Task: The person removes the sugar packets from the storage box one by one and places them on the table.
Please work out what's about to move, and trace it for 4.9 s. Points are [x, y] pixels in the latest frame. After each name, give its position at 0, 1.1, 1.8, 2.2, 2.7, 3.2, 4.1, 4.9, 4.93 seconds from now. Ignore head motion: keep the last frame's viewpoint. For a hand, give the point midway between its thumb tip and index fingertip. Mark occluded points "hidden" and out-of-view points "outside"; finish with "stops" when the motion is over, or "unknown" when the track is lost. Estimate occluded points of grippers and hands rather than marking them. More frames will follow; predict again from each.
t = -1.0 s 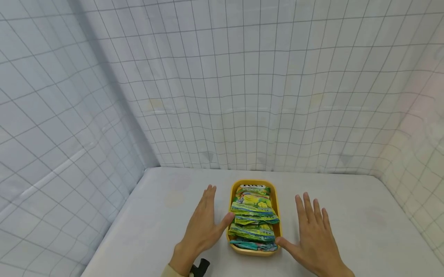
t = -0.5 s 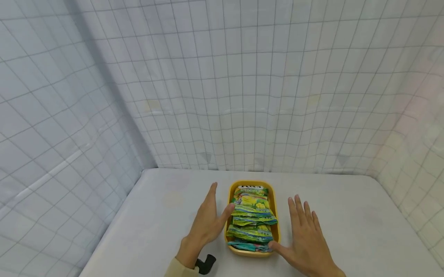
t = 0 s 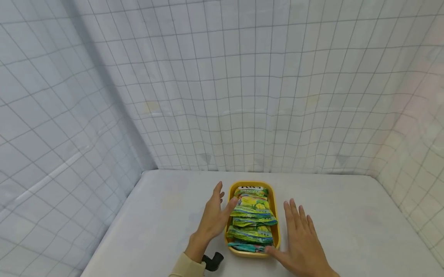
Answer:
right hand: [267, 224] [261, 231] stops

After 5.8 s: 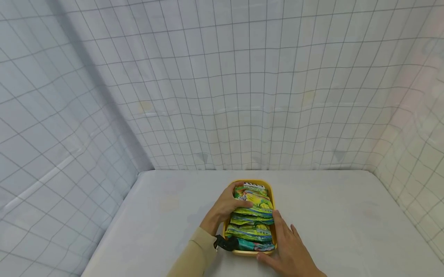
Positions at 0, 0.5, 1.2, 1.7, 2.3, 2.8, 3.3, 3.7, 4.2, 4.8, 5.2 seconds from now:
green and yellow Fox's candy packet: [254, 200] [252, 200] [241, 198] [231, 196] [218, 198] [207, 197] [203, 201] [205, 204] [211, 207] [211, 208] [214, 211]
left hand: [242, 192] [239, 192] [225, 192] [214, 190] [199, 193] [189, 194] [186, 197] [187, 199] [194, 200] [195, 200] [190, 199]

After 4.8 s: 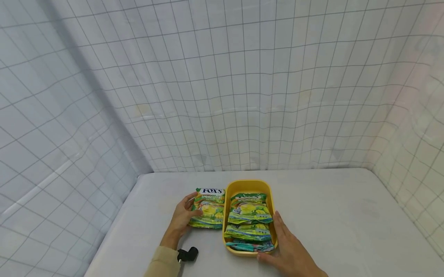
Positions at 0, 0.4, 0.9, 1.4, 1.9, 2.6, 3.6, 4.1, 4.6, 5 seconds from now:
left hand: [194, 201] [190, 201] [188, 194] [196, 190] [204, 189] [215, 189] [227, 196] [229, 196] [232, 196] [235, 197]

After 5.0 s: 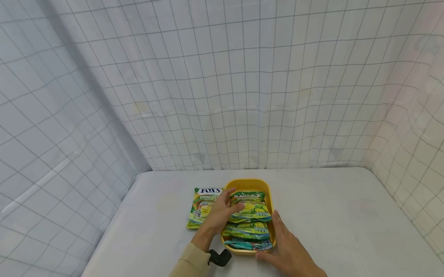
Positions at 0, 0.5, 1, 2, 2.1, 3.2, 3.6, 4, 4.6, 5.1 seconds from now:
green and yellow Fox's candy packet: [249, 207] [250, 207] [250, 207] [251, 206] [251, 207] [251, 203] [250, 203] [247, 203] [241, 200] [231, 197]
left hand: [233, 195] [233, 196] [235, 199] [236, 199] [235, 199] [238, 198] [236, 200] [235, 201] [227, 200] [217, 197]

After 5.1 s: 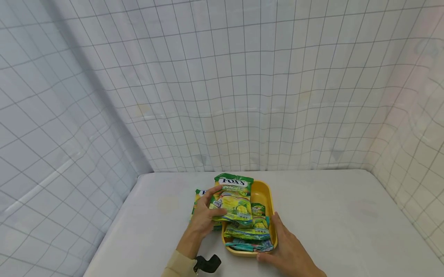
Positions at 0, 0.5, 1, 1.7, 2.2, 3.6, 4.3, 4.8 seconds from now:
green and yellow Fox's candy packet: [232, 198] [222, 196] [209, 193] [196, 190] [189, 193] [174, 204] [179, 208] [179, 208]
left hand: [218, 198] [209, 196] [194, 192] [175, 189] [168, 193] [156, 204] [159, 207] [162, 206]

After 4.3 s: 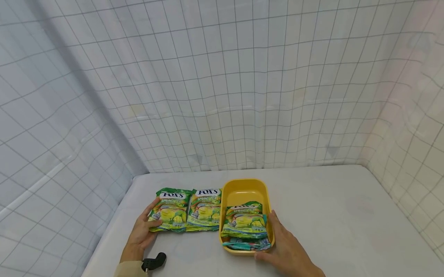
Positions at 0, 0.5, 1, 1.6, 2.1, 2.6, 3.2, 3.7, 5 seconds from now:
left hand: [155, 208] [158, 208] [158, 207] [147, 202] [157, 192] [168, 189] [175, 186] [185, 187] [214, 198]

